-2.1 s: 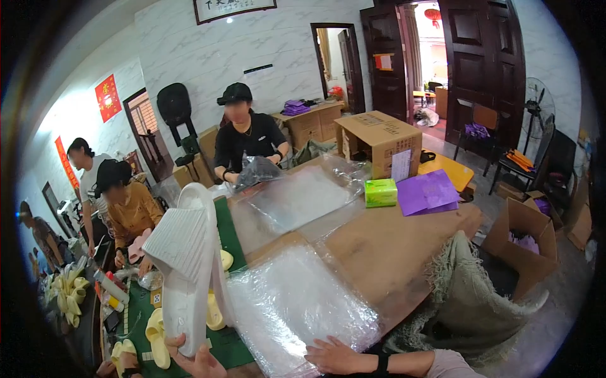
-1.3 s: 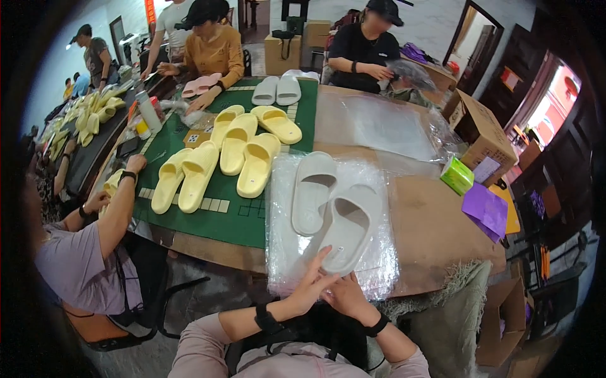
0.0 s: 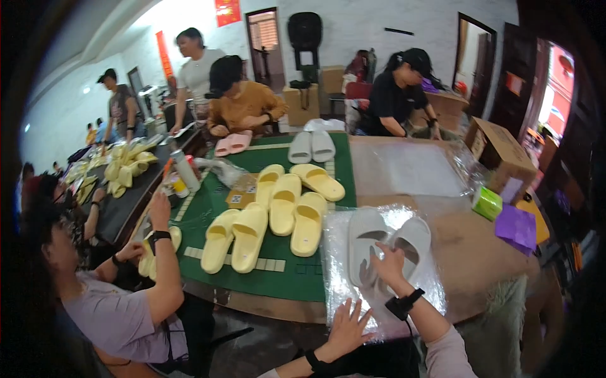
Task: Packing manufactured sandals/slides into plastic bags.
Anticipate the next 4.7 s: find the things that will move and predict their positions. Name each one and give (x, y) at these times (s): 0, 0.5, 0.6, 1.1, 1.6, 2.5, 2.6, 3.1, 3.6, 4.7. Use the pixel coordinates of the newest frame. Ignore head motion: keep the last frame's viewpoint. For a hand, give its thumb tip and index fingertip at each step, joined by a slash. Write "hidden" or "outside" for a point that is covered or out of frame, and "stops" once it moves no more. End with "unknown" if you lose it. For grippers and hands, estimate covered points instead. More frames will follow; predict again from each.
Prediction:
pair of light grey slides: (386, 248) (384, 244) (387, 244) (388, 268) (384, 331) (386, 360) (384, 361) (403, 336) (393, 342) (406, 321)
left hand: (372, 334)/(371, 310) (374, 330)/(370, 307) (375, 329)/(373, 305) (369, 331)/(365, 312) (356, 308)/(359, 297) (361, 301)/(358, 294) (358, 299)/(356, 293) (361, 309)/(368, 295) (367, 315)/(371, 297) (368, 296)/(371, 283)
right hand: (369, 256)/(373, 248) (375, 251)/(386, 237) (376, 248)/(387, 235) (383, 282)/(390, 269) (410, 356)/(399, 335) (414, 377)/(397, 361) (412, 377)/(395, 362) (420, 354)/(416, 338) (415, 360)/(407, 341) (420, 342)/(421, 330)

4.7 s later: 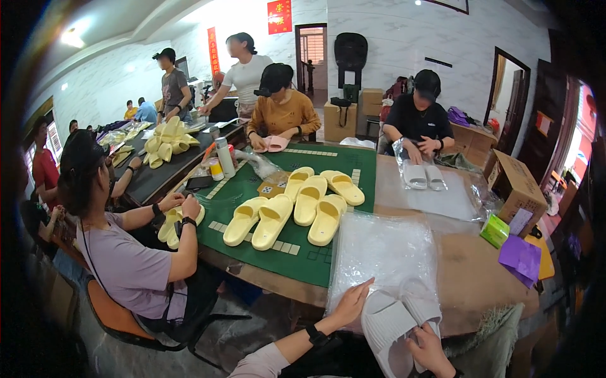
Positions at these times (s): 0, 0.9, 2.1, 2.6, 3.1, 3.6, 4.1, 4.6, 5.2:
pair of light grey slides: (399, 320) (412, 292) (405, 277) (400, 276) (400, 270) (400, 272) (398, 271) (404, 273) (402, 268)
clear plastic bag: (385, 269) (396, 281) (398, 274) (395, 271) (394, 271) (393, 271) (391, 272) (396, 273) (396, 271)
left hand: (368, 290)/(373, 280) (380, 322)/(395, 312) (378, 319)/(389, 309) (372, 321)/(380, 301) (370, 319)/(380, 301) (368, 320)/(382, 299) (373, 318)/(380, 301) (372, 318)/(382, 301) (365, 321)/(380, 301)
right hand: (407, 343)/(412, 332) (399, 312)/(407, 302) (388, 323)/(395, 299) (392, 328)/(398, 309) (388, 317)/(398, 296) (394, 316)/(405, 294) (416, 324)/(423, 306) (404, 330)/(404, 313) (393, 328)/(402, 304)

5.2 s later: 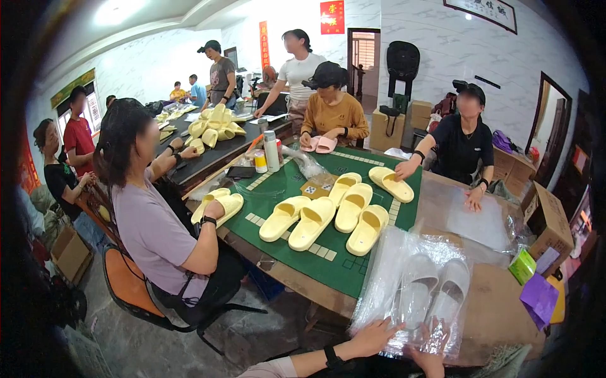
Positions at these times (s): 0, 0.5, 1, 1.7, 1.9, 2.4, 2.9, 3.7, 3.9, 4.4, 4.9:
left hand: (384, 338)/(404, 321) (384, 341)/(404, 323) (386, 341)/(404, 325) (386, 342)/(405, 324) (385, 340)/(402, 324) (395, 332)/(404, 322) (397, 336)/(408, 318) (394, 331)/(405, 319) (395, 333)/(407, 319) (395, 336)/(407, 319) (395, 340)/(407, 319)
right hand: (408, 350)/(423, 327) (408, 340)/(422, 321) (411, 336)/(425, 316) (413, 336)/(427, 323) (383, 363)/(386, 346) (399, 350)/(423, 318) (413, 343)/(429, 317) (411, 346)/(423, 323) (408, 343)/(425, 319) (396, 346)/(423, 318) (410, 339)/(435, 318)

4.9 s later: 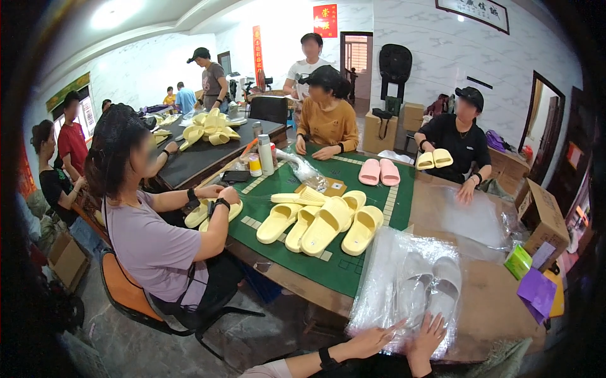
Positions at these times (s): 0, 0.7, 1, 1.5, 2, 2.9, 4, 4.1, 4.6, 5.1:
pair of light grey slides: (429, 288) (434, 296) (460, 306) (500, 367) outside outside hidden hidden hidden hidden
clear plastic bag: (422, 291) (429, 298) (463, 308) (505, 372) outside outside hidden hidden hidden hidden
grey-green woven sack: (500, 361) (500, 361) (500, 361) (500, 361) (500, 361) (500, 361) hidden hidden hidden (483, 377)
left hand: (393, 337)/(404, 316) (380, 371)/(404, 342) (372, 356)/(392, 335) (373, 348)/(394, 330) (373, 346)/(392, 329) (371, 348)/(392, 329) (387, 345)/(399, 329) (388, 344)/(400, 328) (386, 347)/(399, 330) (375, 349)/(391, 334)
right hand: (408, 336)/(432, 314) (442, 331)/(449, 318) (484, 347)/(489, 333) unknown

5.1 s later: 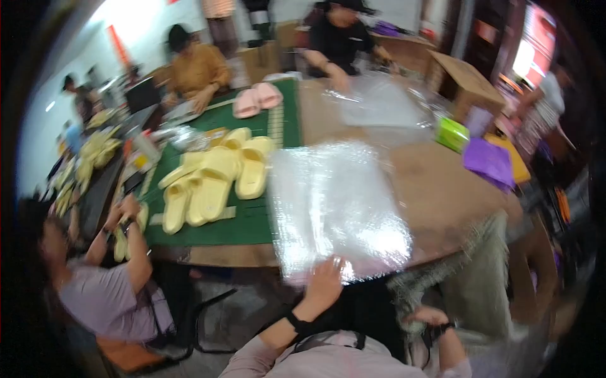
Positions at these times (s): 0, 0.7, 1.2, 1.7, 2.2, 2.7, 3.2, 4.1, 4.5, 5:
grey-green woven sack: (464, 283) (467, 294) (471, 291) (471, 291) (450, 284) stops
pair of yellow slides: (205, 178) (205, 178) (205, 178) (205, 178) (205, 178) (205, 178) (205, 178) (205, 178) (209, 178) (201, 160)
left hand: (335, 280)/(340, 259) (328, 281)/(335, 255) (329, 281)/(336, 255) (343, 285)/(338, 257) (336, 269)/(319, 238) (318, 269)/(311, 246) (314, 269)/(312, 251) (234, 227)/(215, 214) (218, 213)/(205, 208) (223, 210)/(212, 194)
right hand: (402, 323)/(399, 320) (387, 336)/(386, 337) (387, 332)/(396, 332) (403, 320)/(414, 314) (366, 265)/(362, 245) (338, 280)/(333, 257) (325, 280)/(322, 255) (319, 286)/(307, 259) stops

